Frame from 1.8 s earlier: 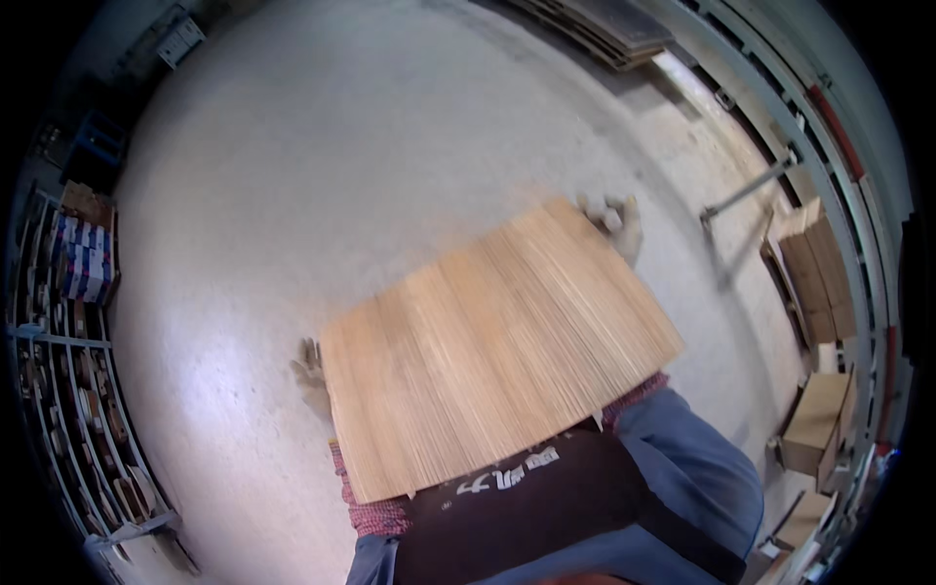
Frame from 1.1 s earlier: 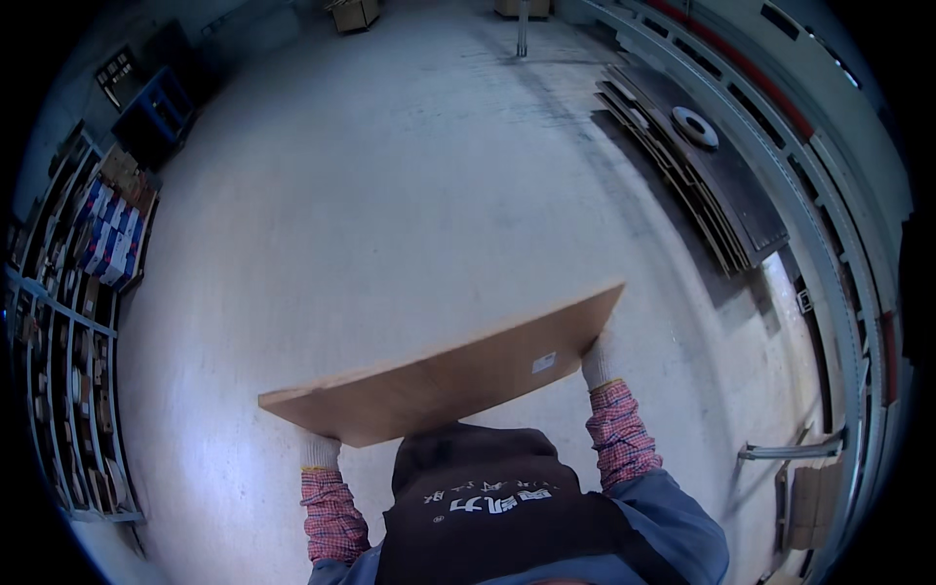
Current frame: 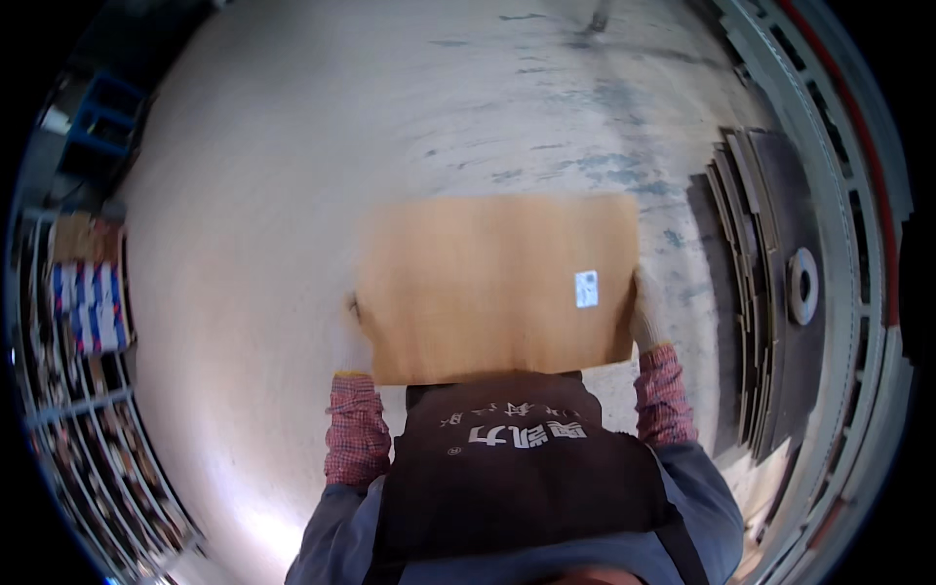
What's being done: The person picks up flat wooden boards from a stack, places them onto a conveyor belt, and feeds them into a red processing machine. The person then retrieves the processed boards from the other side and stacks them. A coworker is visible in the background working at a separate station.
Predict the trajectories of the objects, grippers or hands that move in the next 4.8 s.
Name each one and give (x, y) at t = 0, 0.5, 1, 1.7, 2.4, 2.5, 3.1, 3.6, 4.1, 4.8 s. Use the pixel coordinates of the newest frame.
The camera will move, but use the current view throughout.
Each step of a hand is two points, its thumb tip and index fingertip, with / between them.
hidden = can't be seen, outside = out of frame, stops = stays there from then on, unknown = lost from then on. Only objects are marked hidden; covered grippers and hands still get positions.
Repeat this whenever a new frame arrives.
wide wooden panel with label: (500, 285) outside hidden hidden hidden hidden hidden hidden hidden hidden
left hand: (345, 292)/(368, 287) (324, 77)/(342, 79) outside outside unknown
right hand: (638, 274)/(626, 269) (584, 86)/(577, 97) outside outside unknown

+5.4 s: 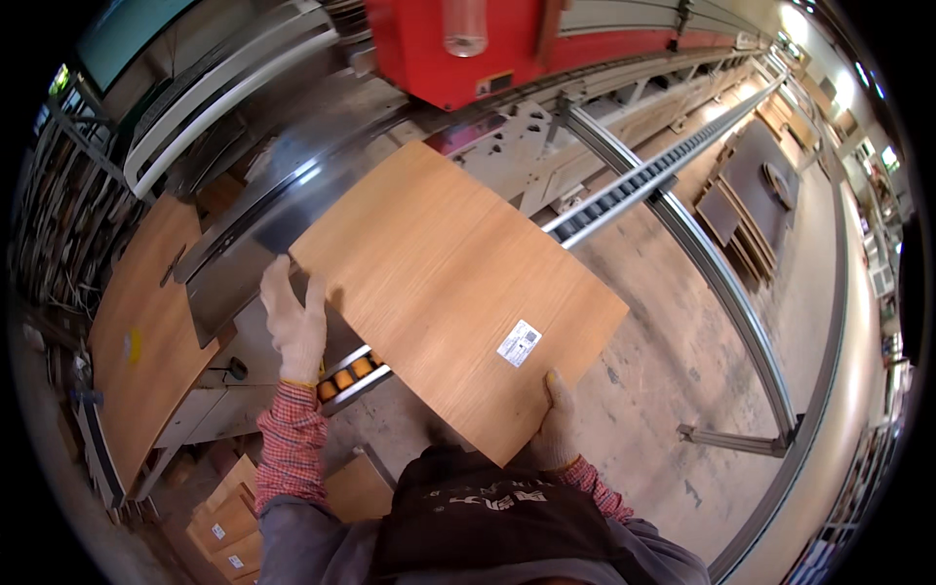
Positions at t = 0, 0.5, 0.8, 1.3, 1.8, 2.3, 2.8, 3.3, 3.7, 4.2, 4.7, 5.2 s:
wide wooden panel with label: (453, 290) (345, 211) (337, 182) (428, 124) (494, 54) (589, 134) (590, 73) stops
long narrow wooden board: hidden hidden hidden hidden hidden (281, 581) (281, 581) (281, 584) (271, 561) (276, 383) (277, 262) (291, 230)
left hand: (315, 271)/(287, 253) (333, 247)/(346, 247) (336, 241)/(350, 242) (393, 202)/(403, 208) (481, 151)/(487, 161) (408, 294)/(384, 286) (354, 568)/(354, 562) outside (269, 577)/(263, 561) (165, 460)/(170, 448) (196, 346)/(195, 372) (210, 310)/(204, 335)
right hand: (550, 369)/(532, 355) (488, 338)/(473, 329) (495, 333)/(483, 323) (555, 276)/(536, 279) (623, 215)/(612, 214) (615, 195)/(618, 192) (390, 437)/(389, 439) (323, 556)/(333, 551) (322, 541)/(329, 539) (343, 290)/(337, 293) (365, 173)/(375, 168) (305, 234)/(302, 239)

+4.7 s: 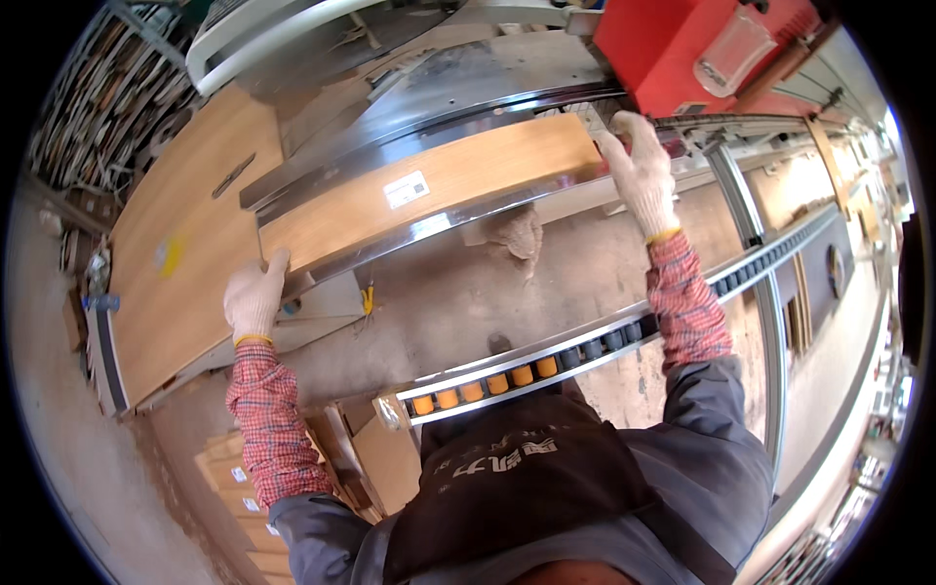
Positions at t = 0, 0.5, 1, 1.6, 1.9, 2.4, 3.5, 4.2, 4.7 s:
long narrow wooden board: (431, 183) (448, 145) (476, 145) (553, 119) (578, 113) hidden hidden hidden hidden
medium-width long wooden board: (335, 579) (335, 579) (335, 579) (335, 579) (335, 579) (335, 579) (333, 580) (297, 472) (441, 213)
left hand: (283, 252)/(268, 277) (314, 210)/(291, 233) (344, 222)/(314, 229) (474, 171)/(434, 177) (547, 151)/(501, 153) (585, 155)/(573, 155) (403, 582)/(401, 569) (284, 483)/(282, 455) (428, 240)/(446, 231)
right hand: (596, 141)/(599, 137) (475, 162)/(471, 167) (515, 151)/(508, 160) (625, 126)/(631, 135) (648, 139)/(645, 143) (616, 272)/(599, 280) (396, 551)/(397, 550) (446, 479)/(423, 449) (602, 175)/(573, 169)

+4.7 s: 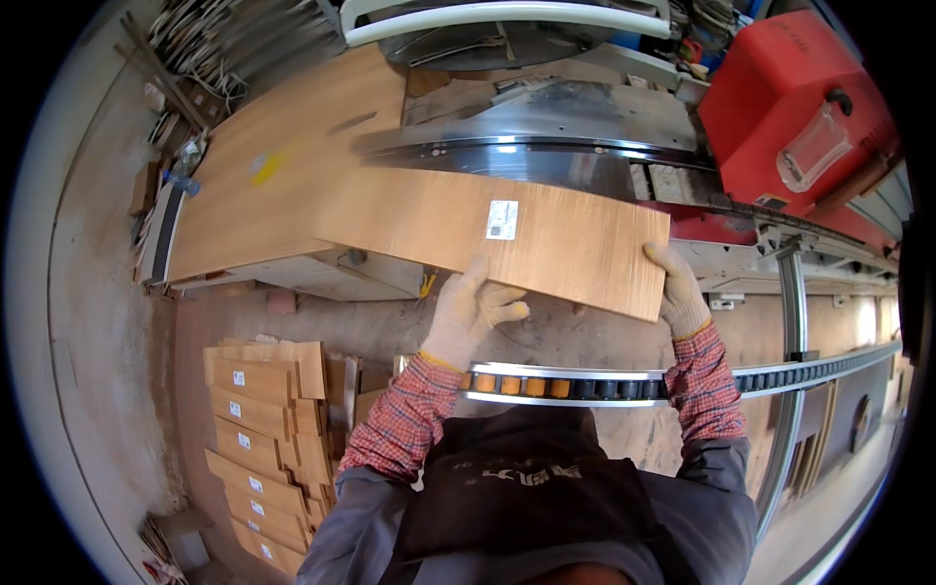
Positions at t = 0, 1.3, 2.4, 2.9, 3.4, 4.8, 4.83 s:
medium-width long wooden board: (497, 234) (537, 157) (733, 185) (780, 280) hidden hidden hidden
short narrow wooden board: (250, 380) (250, 380) (250, 380) (250, 380) (250, 380) (325, 333) (331, 325)
left hand: (481, 256)/(501, 255) (398, 237)/(375, 229) (635, 234)/(600, 223) (723, 255)/(711, 245) (308, 392)/(298, 389) (268, 307)/(254, 296) (275, 296)/(258, 281)
right hand: (652, 245)/(631, 233) (596, 227)/(600, 236) (771, 244)/(768, 248) (679, 387)/(664, 392) (398, 389)/(398, 378) (388, 379)/(396, 372) (402, 368)/(408, 360)

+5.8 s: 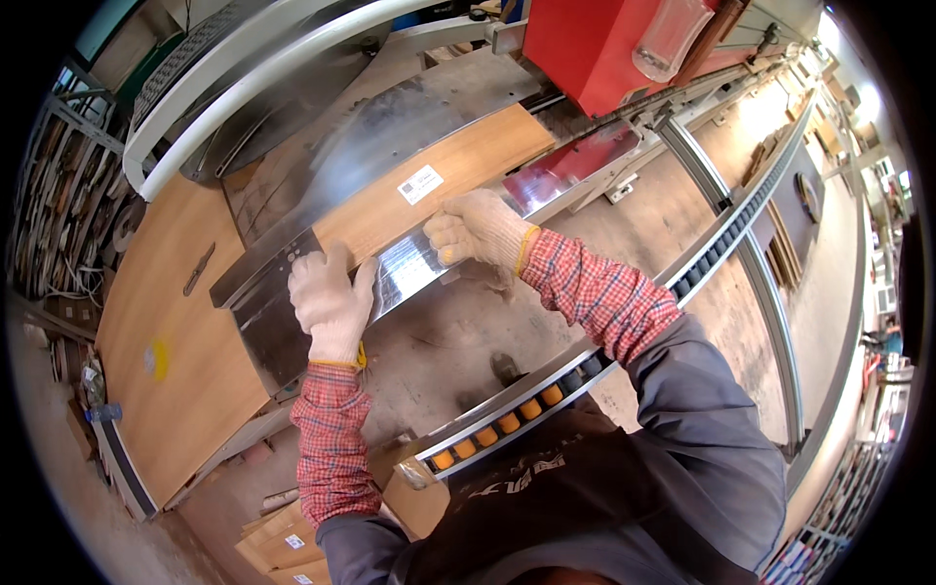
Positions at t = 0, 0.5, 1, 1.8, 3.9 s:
short narrow wooden board: (434, 178) (448, 170) (520, 128) hidden hidden
left hand: (367, 268)/(339, 257) (376, 268)/(354, 251) (470, 204)/(447, 191) (543, 227)/(529, 209) (385, 498)/(371, 495)
right hand: (444, 205)/(436, 221) (467, 197)/(468, 207) (552, 150)/(543, 158) (623, 287)/(626, 277) unknown

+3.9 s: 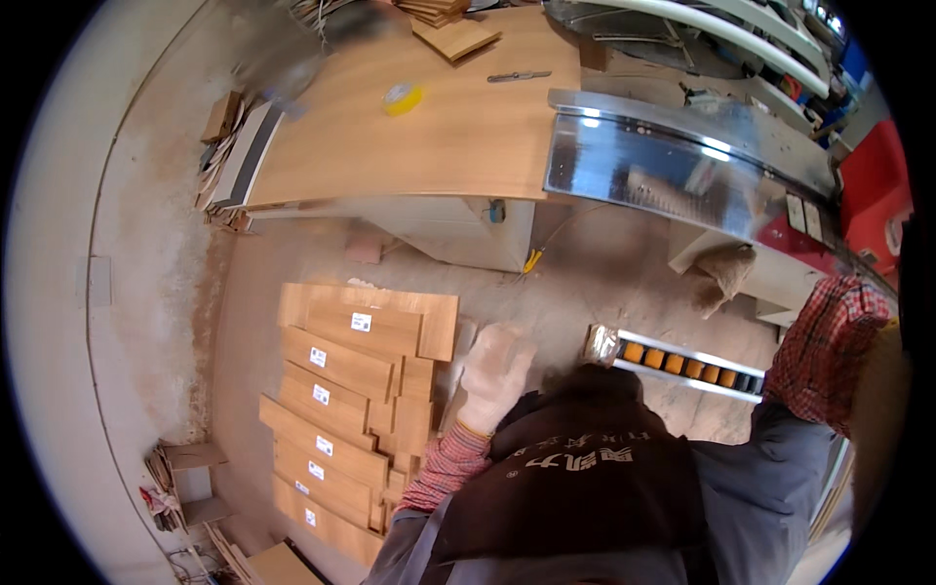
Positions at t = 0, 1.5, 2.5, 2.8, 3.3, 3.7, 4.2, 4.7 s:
fanned stack of small wooden boards: (443, 20) (443, 20) (423, 39) (419, 49) (427, 78) (419, 103) (446, 97) (455, 97)
left hand: (526, 346)/(521, 332) (382, 120)/(368, 111) (411, 99)/(406, 102) (407, 125)/(406, 120) (405, 174)/(402, 166) (406, 200)/(402, 186) (387, 199)/(389, 191) (383, 193)/(388, 190)

